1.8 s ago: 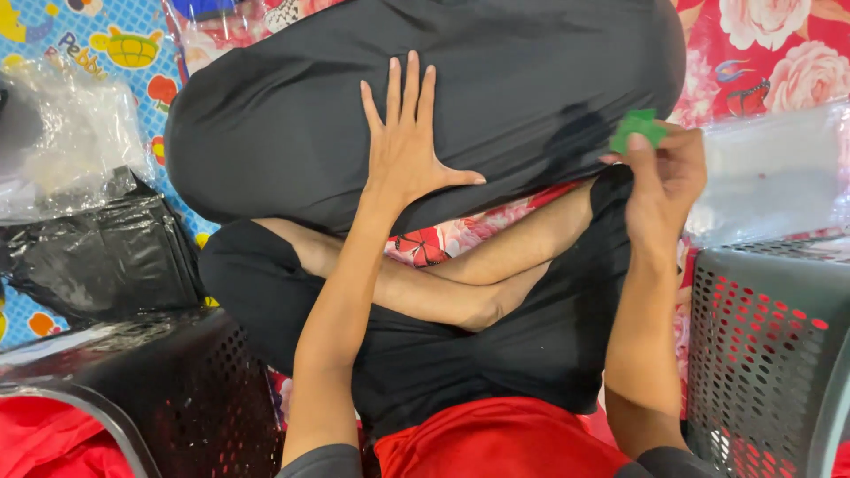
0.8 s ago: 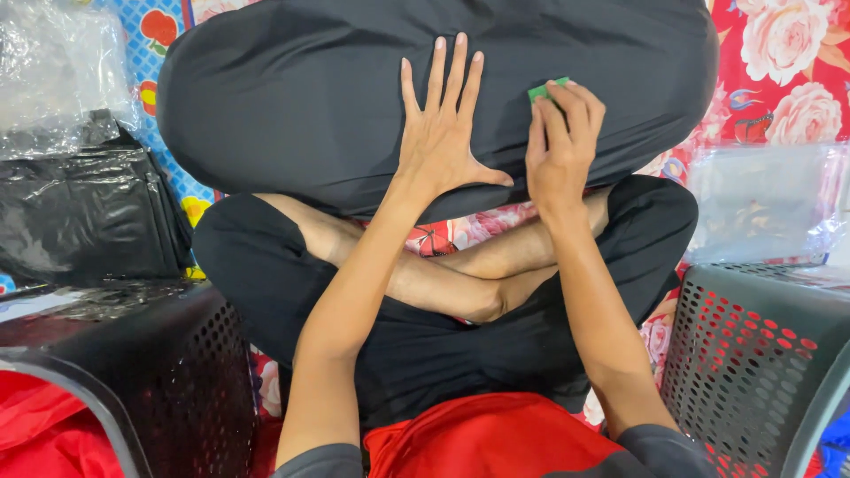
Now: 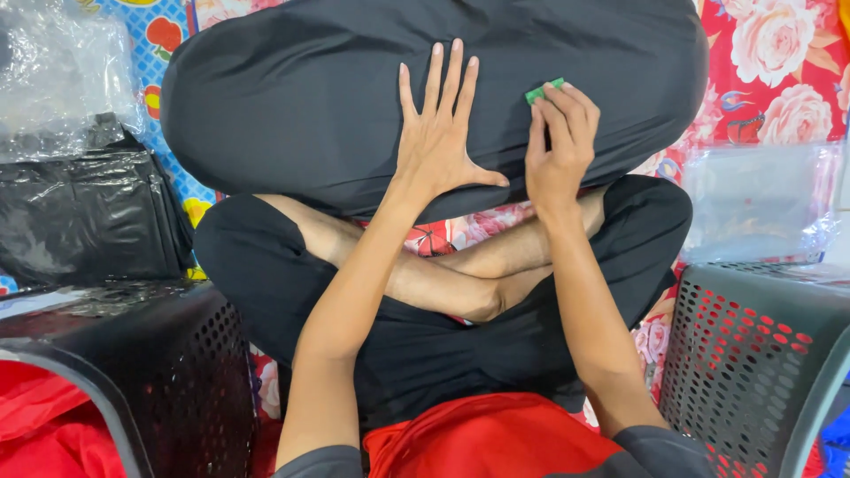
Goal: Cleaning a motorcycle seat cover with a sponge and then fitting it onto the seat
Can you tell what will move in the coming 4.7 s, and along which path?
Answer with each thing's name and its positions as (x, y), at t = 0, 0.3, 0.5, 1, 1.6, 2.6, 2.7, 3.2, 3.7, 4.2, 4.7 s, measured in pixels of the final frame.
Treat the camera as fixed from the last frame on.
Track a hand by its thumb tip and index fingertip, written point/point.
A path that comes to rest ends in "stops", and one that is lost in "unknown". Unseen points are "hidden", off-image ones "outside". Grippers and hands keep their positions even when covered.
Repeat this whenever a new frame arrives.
green sponge: (543, 92) (516, 90) (519, 93) (505, 128) (538, 124) (775, 163) (769, 143) (519, 119) (497, 92) (561, 42) (504, 112)
black fabric motorcycle seat cover: (433, 101) (438, 99) (441, 99) (435, 100) (433, 99) (479, 89) (479, 89) (460, 94) (448, 98) (431, 101) (436, 95)
left hand: (505, 183)/(472, 57) (508, 183)/(465, 55) (510, 182)/(465, 53) (507, 179)/(465, 55) (505, 180)/(462, 56) (656, 192)/(654, 188) (615, 161)/(616, 159) (520, 174)/(505, 180) (517, 180)/(506, 178) (504, 175)/(499, 181) (509, 174)/(495, 186)
right hand: (533, 112)/(533, 103) (507, 114)/(506, 102) (515, 117)/(516, 103) (507, 153)/(502, 141) (534, 149)/(535, 138) (791, 177)/(783, 170) (779, 152)/(774, 146) (518, 125)/(519, 119) (493, 118)/(490, 107) (551, 61)/(553, 55) (505, 126)/(499, 122)

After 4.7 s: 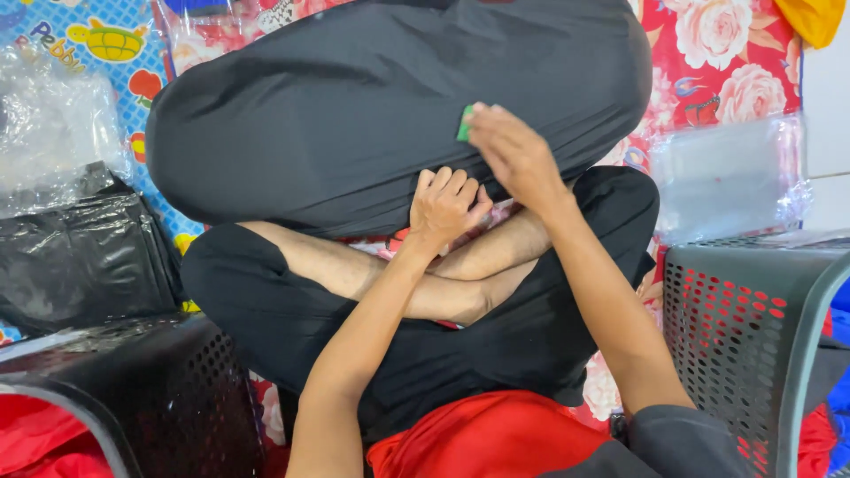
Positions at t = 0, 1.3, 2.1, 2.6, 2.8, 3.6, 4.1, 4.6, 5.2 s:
green sponge: (467, 123) (709, 140) (633, 95) (655, 98) (655, 112) (717, 112) (698, 49) (588, 83) (595, 44)
black fabric motorcycle seat cover: (401, 114) (495, 109) (530, 78) (523, 71) (518, 74) (483, 84) (406, 108) (384, 136) (396, 147)
left hand: (481, 181)/(469, 194) (650, 151)/(666, 116) (571, 72)/(567, 40) (572, 81)/(568, 47) (603, 93)/(597, 43) (556, 74)/(567, 47) (479, 70)/(481, 64) (484, 54)/(480, 54) (490, 118)/(485, 122)
right hand: (471, 136)/(464, 133) (718, 154)/(713, 152) (630, 104)/(630, 96) (653, 107)/(653, 106) (661, 120)/(659, 119) (721, 116)/(725, 118) (683, 60)/(699, 57) (582, 93)/(584, 89) (603, 58)/(598, 49)

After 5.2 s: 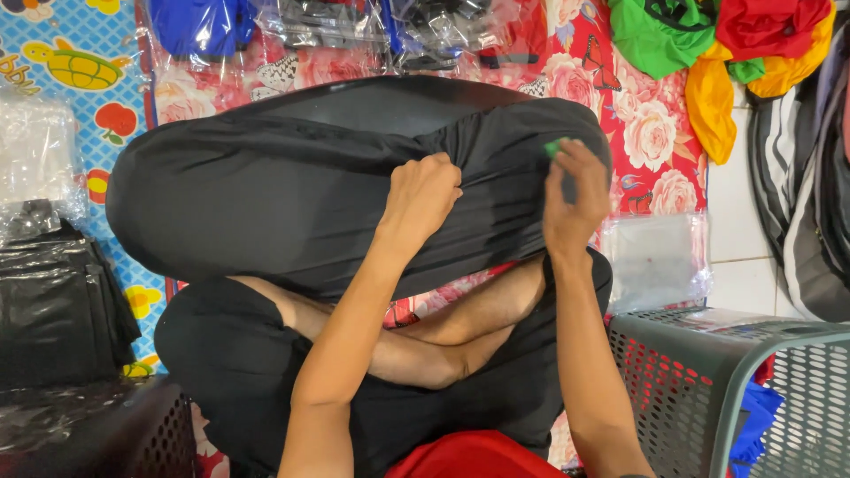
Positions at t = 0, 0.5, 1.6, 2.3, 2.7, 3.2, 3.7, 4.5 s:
green sponge: (552, 149) (610, 135) (520, 142) (525, 134) (645, 128) (664, 263) (570, 152) (435, 146)
black fabric motorcycle seat cover: (361, 206) (348, 208) (358, 209) (362, 209) (385, 198) (450, 177) (433, 198) (376, 194)
left hand: (453, 189)/(448, 192) (449, 198)/(448, 197) (448, 196)/(449, 189) (449, 195)/(447, 190) (452, 183)/(446, 181) (476, 97)/(486, 78) (445, 173)/(444, 174) (417, 183)/(417, 188)
right hand: (558, 160)/(556, 154) (623, 144)/(618, 135) (539, 151)/(520, 139) (539, 144)/(523, 138) (658, 135)/(654, 121) (664, 274)/(673, 269) (576, 160)/(578, 145) (450, 147)/(431, 143)

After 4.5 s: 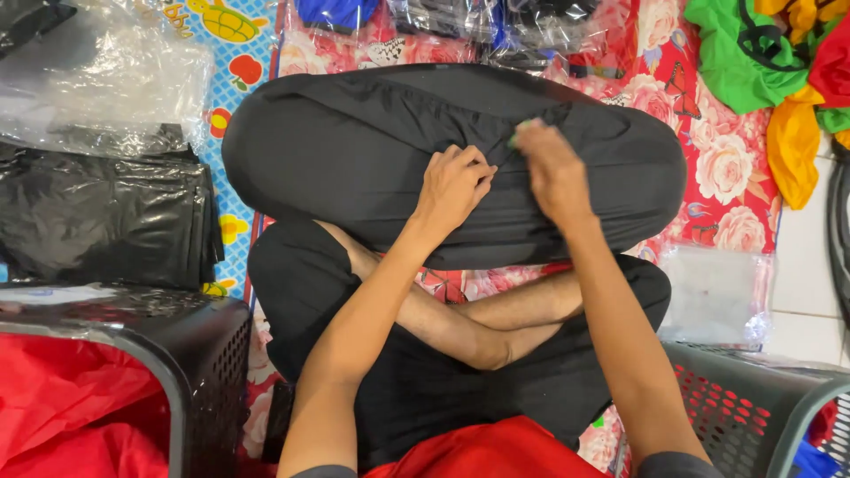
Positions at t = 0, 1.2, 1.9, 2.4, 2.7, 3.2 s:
green sponge: (515, 139) (583, 154) (418, 121) (415, 98) (431, 88) (372, 120)
black fabric motorcycle seat cover: (452, 175) (466, 169) (471, 160) (468, 158) (455, 158) (464, 151)
left hand: (490, 172)/(489, 178) (422, 105)/(424, 79) (360, 87)/(353, 52) (340, 88)/(330, 62) (351, 95)/(354, 66) (319, 93)/(305, 78)
right hand: (528, 143)/(513, 136) (590, 159)/(593, 146) (427, 137)/(418, 121) (429, 112)/(415, 97) (439, 102)/(429, 87) (398, 127)/(379, 112)

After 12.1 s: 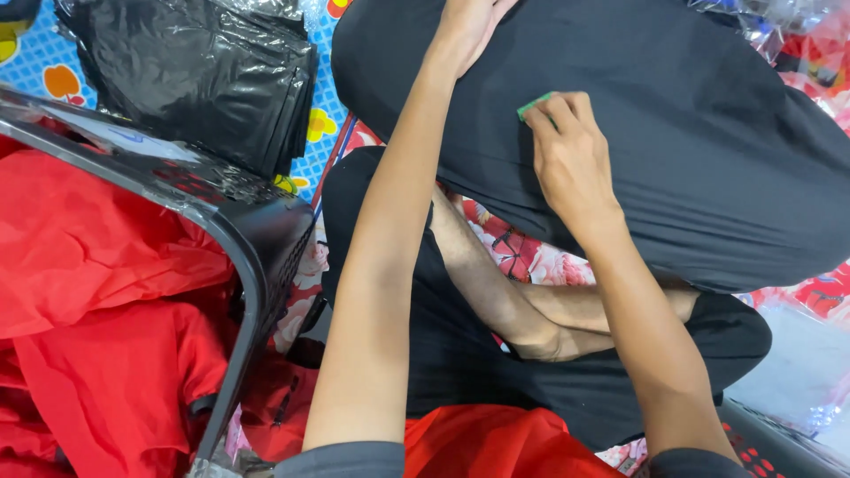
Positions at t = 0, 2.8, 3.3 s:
green sponge: (535, 106) (450, 112) hidden
right hand: (534, 124)/(522, 109) (465, 137)/(448, 128) (449, 117)/(428, 107)

